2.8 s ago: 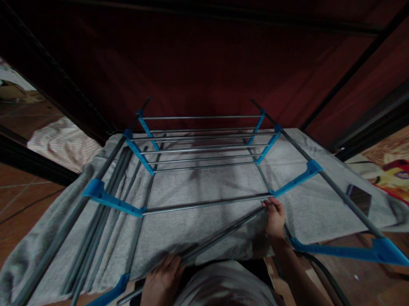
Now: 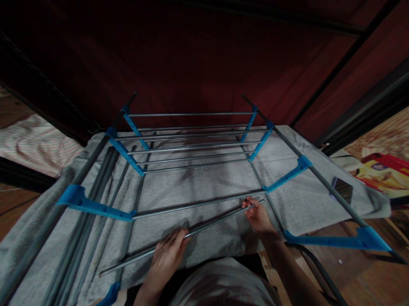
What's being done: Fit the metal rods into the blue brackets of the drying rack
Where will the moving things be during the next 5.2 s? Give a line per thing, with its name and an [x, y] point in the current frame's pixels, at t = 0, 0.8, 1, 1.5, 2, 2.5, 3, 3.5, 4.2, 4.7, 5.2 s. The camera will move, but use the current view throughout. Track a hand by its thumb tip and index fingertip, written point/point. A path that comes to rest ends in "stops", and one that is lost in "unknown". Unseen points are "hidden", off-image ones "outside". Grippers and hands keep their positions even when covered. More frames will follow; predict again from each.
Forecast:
gray metal rod: [190, 234] [191, 234] [191, 234] [191, 234] [192, 229] [190, 227] [195, 220] [195, 215] stops
left hand: [187, 239]/[189, 237] [187, 240]/[190, 236] [187, 241]/[190, 234] [188, 239]/[191, 235] [192, 232]/[194, 228] [191, 229]/[193, 225] [193, 225]/[194, 218] [183, 224]/[183, 219] [186, 223]/[185, 218] stops
right hand: [249, 199]/[251, 200] [248, 200]/[249, 199] [247, 200]/[249, 200] [246, 200]/[248, 200] [249, 192]/[251, 191] [252, 192]/[251, 190] [259, 188]/[261, 189] [261, 190]/[262, 189] [264, 190]/[267, 191] stops

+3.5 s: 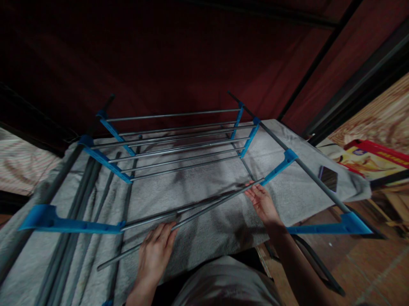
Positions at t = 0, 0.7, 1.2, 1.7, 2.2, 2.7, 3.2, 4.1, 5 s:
gray metal rod: [188, 219] [191, 218] [189, 217] [188, 217] [187, 214] [192, 209] [193, 205] [189, 208] [183, 203]
left hand: [175, 230]/[176, 225] [179, 229]/[178, 223] [178, 228]/[178, 221] [180, 228]/[178, 221] [178, 224]/[177, 217] [177, 220]/[177, 214] [176, 214]/[177, 209] [176, 217]/[177, 211] [174, 209]/[177, 205]

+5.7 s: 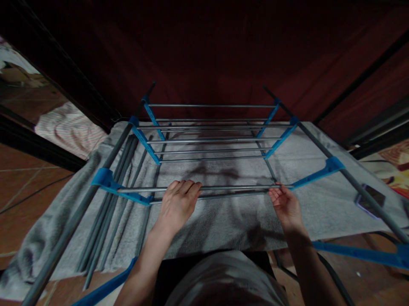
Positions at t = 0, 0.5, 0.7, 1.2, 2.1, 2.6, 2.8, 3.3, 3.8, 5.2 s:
gray metal rod: [207, 188] [208, 188] [208, 189] [211, 193] [213, 193] [211, 194] [209, 193] [211, 194] [218, 194] [221, 194]
left hand: [200, 191]/[202, 186] [200, 191]/[202, 187] [200, 192]/[201, 188] [200, 196]/[201, 191] [201, 198]/[203, 192] [194, 198]/[194, 191] [159, 202]/[158, 201] [131, 197]/[136, 192] [142, 189]/[144, 194] [140, 187]/[143, 198]
right hand: [281, 187]/[280, 185] [280, 187]/[279, 185] [280, 187]/[280, 185] [280, 187]/[279, 186] [272, 185]/[273, 185] [258, 187]/[259, 187] [258, 188]/[259, 188] [258, 189]/[258, 188] [256, 189]/[256, 189] [247, 192]/[241, 199]

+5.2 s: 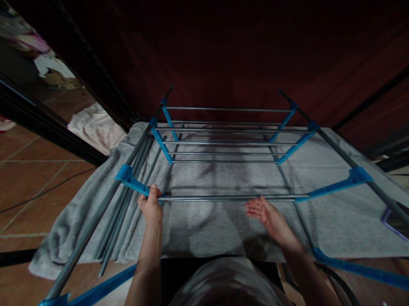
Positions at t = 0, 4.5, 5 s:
left hand: [155, 184]/[156, 195] [142, 192]/[154, 190] [142, 197]/[158, 192]
right hand: [259, 198]/[251, 204] [158, 200]/[155, 197] [218, 199]/[216, 190]

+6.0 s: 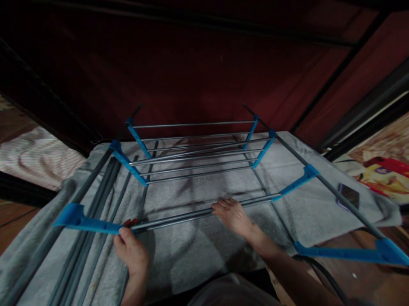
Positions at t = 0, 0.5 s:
right hand: [213, 213]/[212, 212] [232, 213]/[225, 206]

